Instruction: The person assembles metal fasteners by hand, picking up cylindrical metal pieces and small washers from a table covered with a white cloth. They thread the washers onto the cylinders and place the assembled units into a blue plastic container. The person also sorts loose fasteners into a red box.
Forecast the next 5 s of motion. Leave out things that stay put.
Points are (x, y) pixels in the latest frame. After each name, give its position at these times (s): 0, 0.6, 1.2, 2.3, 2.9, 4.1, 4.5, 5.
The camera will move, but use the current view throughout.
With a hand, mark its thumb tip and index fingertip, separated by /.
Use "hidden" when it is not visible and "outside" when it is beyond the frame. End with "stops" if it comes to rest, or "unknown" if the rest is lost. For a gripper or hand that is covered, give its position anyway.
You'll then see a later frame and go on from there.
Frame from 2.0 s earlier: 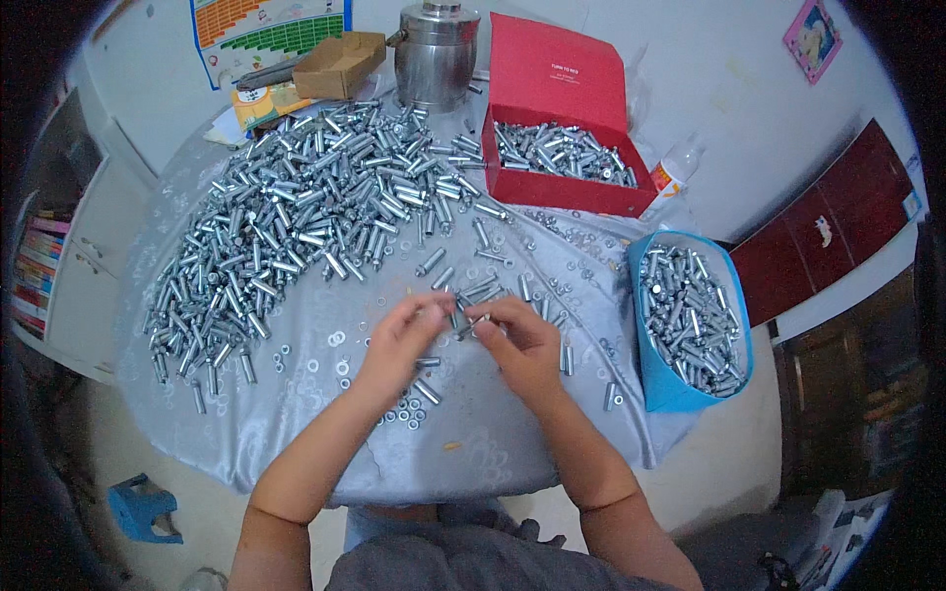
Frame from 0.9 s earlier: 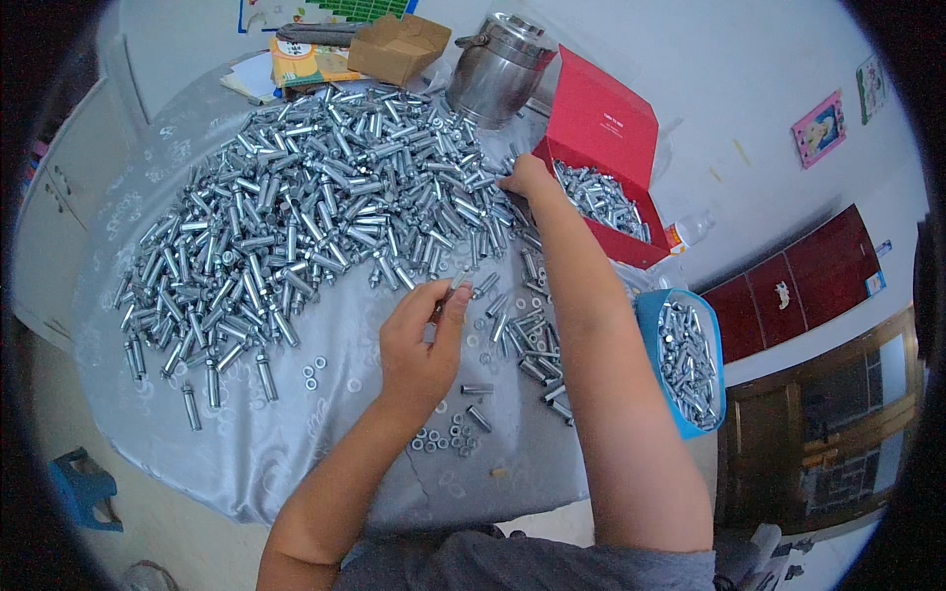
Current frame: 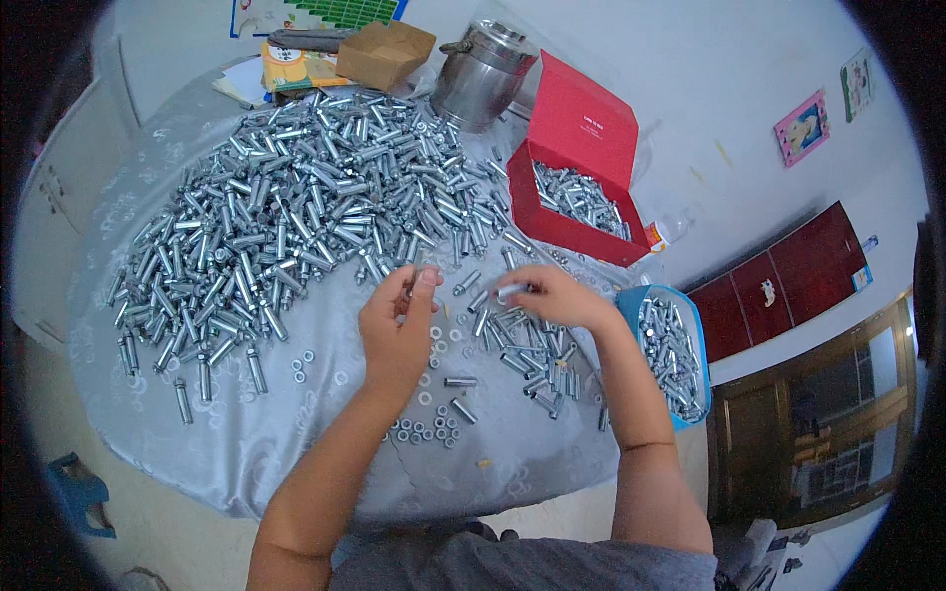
silver expansion bolt: (411, 290) (429, 297) (448, 315) (442, 313) (418, 285) hidden hidden hidden
left hand: (428, 276)/(434, 275) (443, 291)/(443, 293) (458, 313)/(457, 308) (458, 304)/(458, 304) (434, 278)/(431, 276) (383, 334)/(381, 321) (395, 322)/(393, 311) (409, 291)/(402, 287)
right hand: (513, 305)/(497, 291) (490, 167)/(494, 161) (497, 137)/(505, 135) (495, 187)/(500, 185) (508, 220)/(504, 213) (480, 134)/(508, 136) (499, 149)/(506, 153) (509, 238)/(518, 239)

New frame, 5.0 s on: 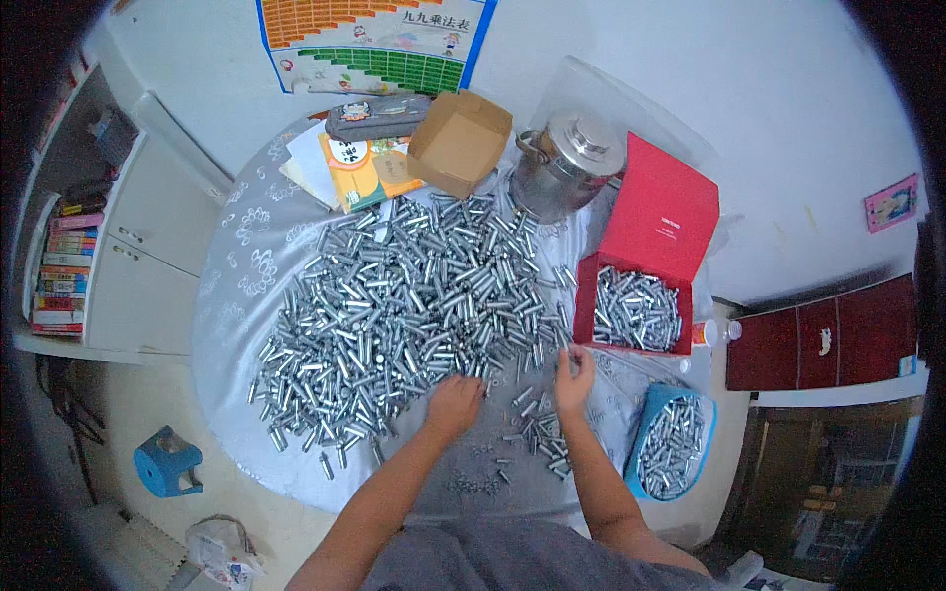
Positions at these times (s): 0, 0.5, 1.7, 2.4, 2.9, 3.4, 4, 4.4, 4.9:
silver expansion bolt: hidden (402, 350) (388, 370) (444, 407) (467, 433) hidden hidden hidden hidden
silver metal sleeve: hidden hidden hidden (559, 390) (569, 448) hidden hidden hidden hidden
left hand: (480, 393)/(476, 386) (410, 341)/(410, 340) (395, 367)/(399, 372) (449, 416)/(451, 423) (475, 444)/(473, 437) (453, 457)/(459, 446) (434, 440)/(433, 432) (512, 392)/(504, 378) (453, 317)/(455, 326)
right hand: (563, 354)/(572, 349) (542, 285)/(540, 272) (479, 167)/(484, 163) (550, 392)/(559, 380) (561, 449)/(569, 439) (505, 440)/(507, 431) (577, 365)/(575, 363) (595, 417)/(593, 415) (545, 371)/(554, 367)

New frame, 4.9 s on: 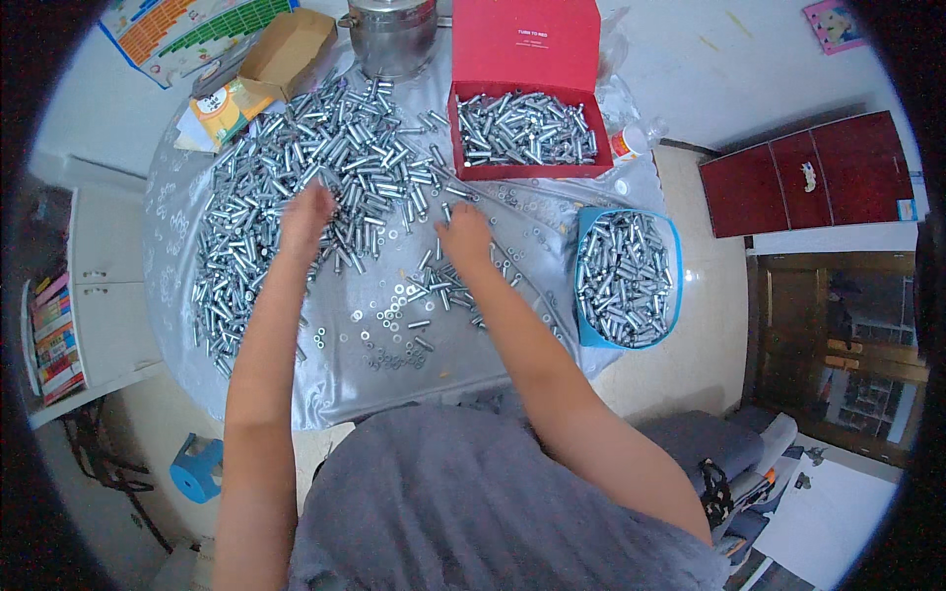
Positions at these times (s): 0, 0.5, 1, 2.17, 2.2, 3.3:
left hand: (319, 192)/(325, 200) (275, 269)/(278, 269) (256, 336)/(258, 336) (286, 337)/(285, 337) (284, 340)/(283, 340) (282, 372)/(278, 375)
right hand: (445, 221)/(457, 216) (436, 184)/(439, 181) (466, 204)/(466, 197) (427, 241)/(443, 238) (429, 240)/(445, 238) (465, 262)/(471, 259)

